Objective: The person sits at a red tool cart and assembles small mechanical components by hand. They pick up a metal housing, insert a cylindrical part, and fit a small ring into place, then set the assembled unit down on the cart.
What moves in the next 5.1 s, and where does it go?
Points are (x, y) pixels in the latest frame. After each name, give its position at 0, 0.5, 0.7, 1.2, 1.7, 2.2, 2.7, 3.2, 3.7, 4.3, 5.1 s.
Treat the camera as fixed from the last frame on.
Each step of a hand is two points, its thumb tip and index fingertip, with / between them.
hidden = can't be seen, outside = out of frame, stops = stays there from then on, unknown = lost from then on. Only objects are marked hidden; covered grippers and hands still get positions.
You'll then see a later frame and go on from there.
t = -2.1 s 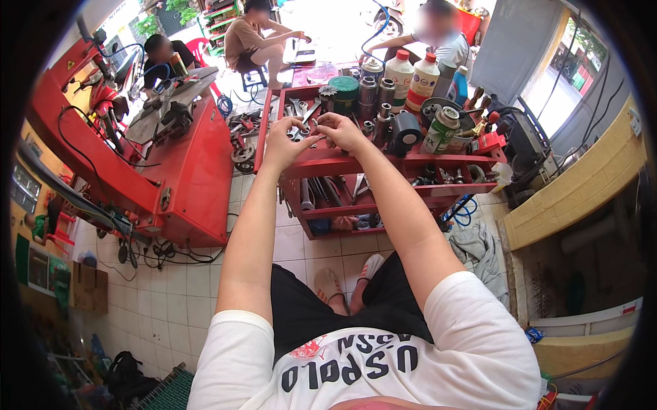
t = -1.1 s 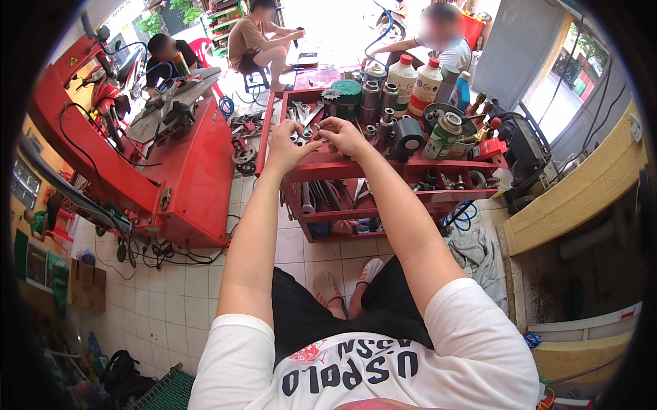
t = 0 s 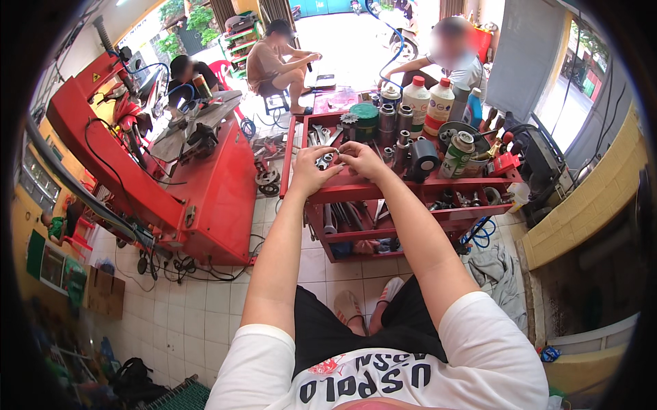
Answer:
metal frame housing with toothed end: (348, 127) (348, 127) (348, 127) (348, 127) (350, 123) (346, 124) (358, 128) (341, 143) (338, 143) (333, 144) (329, 146)
small cylindrical metal part: (335, 155) (331, 157) (329, 158) (315, 154) (315, 150) (317, 150) (316, 150) (317, 150) (316, 152) (315, 147) (310, 148)
left hand: (341, 170)/(333, 150) (334, 161)/(332, 154) (333, 161)/(331, 156) (324, 153)/(321, 154) (322, 149)/(317, 149) (326, 150)/(320, 149) (325, 150)/(320, 148) (325, 150)/(318, 148) (324, 150)/(318, 149) (324, 153)/(312, 143) (317, 149)/(308, 145)
right hand: (339, 158)/(338, 154) (337, 161)/(337, 157) (336, 162)/(337, 157) (338, 161)/(341, 153) (346, 127)/(347, 105) (352, 133)/(345, 116) (360, 134)/(366, 130) (345, 148)/(352, 141) (343, 151)/(351, 141) (339, 152)/(347, 136) (335, 155)/(344, 133)

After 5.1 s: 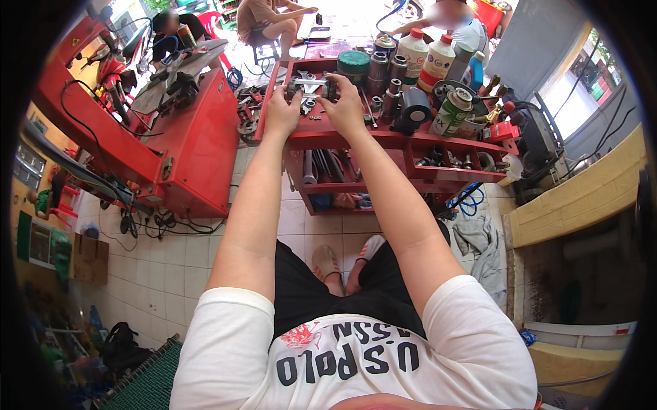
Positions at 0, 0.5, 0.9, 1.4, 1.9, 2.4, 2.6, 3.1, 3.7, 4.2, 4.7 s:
metal frame housing with toothed end: (311, 89) (308, 90) (310, 92) (295, 97) (291, 102) (290, 103) (290, 107) (280, 118) (268, 124) (267, 116) (272, 111)
small cylindrical metal part: (292, 92) (289, 92) (290, 90) (276, 92) (268, 101) (267, 103) (267, 103) (268, 104) (272, 105) (280, 102) (282, 101)
left hand: (299, 93)/(290, 89) (293, 89)/(286, 92) (294, 89)/(290, 91) (280, 88)/(278, 88) (277, 102)/(275, 103) (278, 105)/(274, 106) (278, 105)/(277, 106) (277, 108)/(278, 106) (278, 110)/(276, 108) (259, 100)/(273, 100) (271, 122)/(270, 99)
right hand: (318, 100)/(328, 77) (307, 101)/(330, 74) (303, 107)/(329, 81) (295, 119)/(312, 87) (293, 120)/(306, 89) (298, 119)/(313, 88) (297, 127)/(307, 99) (294, 104)/(294, 93) (275, 113)/(276, 106) (279, 110)/(280, 106) (281, 108)/(281, 105)

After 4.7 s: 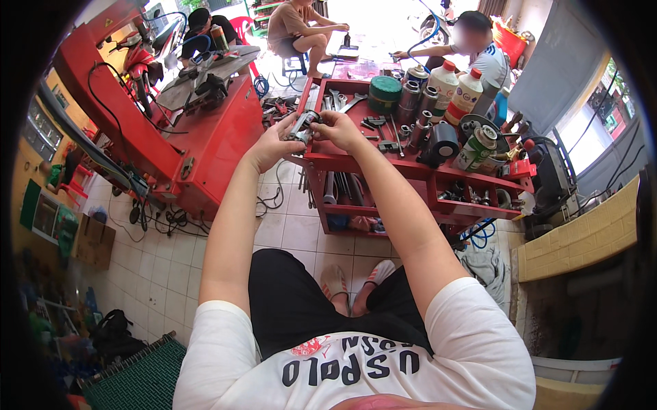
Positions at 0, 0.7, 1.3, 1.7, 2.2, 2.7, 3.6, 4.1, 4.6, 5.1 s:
left hand: (302, 140)/(301, 114) (289, 131)/(279, 117) (280, 119)/(277, 107) (278, 120)/(276, 107) (281, 121)/(272, 107) stops
right hand: (310, 125)/(310, 122) (315, 119)/(311, 119) (315, 120)/(311, 120) (321, 113)/(316, 118) (341, 140)/(343, 132) (343, 139)/(342, 132) (325, 116)/(322, 113) (320, 122)/(315, 122) (321, 126)/(314, 119) (313, 132)/(314, 122)

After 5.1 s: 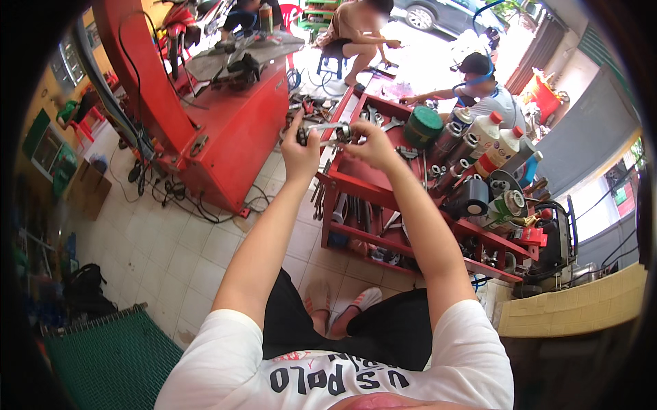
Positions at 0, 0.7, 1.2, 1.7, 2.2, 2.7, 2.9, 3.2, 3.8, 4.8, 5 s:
metal frame housing with toothed end: (324, 134) (363, 124) (372, 124) stops
left hand: (313, 130)/(302, 112) (358, 121)/(348, 104) (384, 125)/(365, 100) (377, 109)/(373, 115) (378, 108)/(375, 119) (380, 110)/(378, 120) (380, 110)/(379, 119) (382, 112)/(380, 122) (378, 109)/(377, 119) stops
right hand: (342, 148)/(345, 137) (364, 134)/(365, 134) (375, 130)/(378, 129) (378, 128)/(381, 128) (381, 127)/(383, 127) (383, 126)/(385, 127) (384, 125)/(385, 126) (384, 124)/(385, 127) (388, 120)/(384, 125) stops

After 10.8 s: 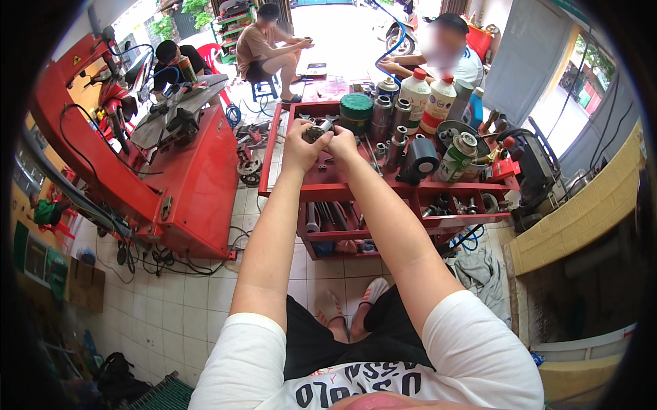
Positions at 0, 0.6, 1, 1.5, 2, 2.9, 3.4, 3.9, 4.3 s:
left hand: (330, 133)/(318, 132) (302, 119)/(317, 123) (305, 121)/(317, 125) (303, 120)/(313, 126) (301, 122)/(314, 124) (302, 122)/(310, 115) stops

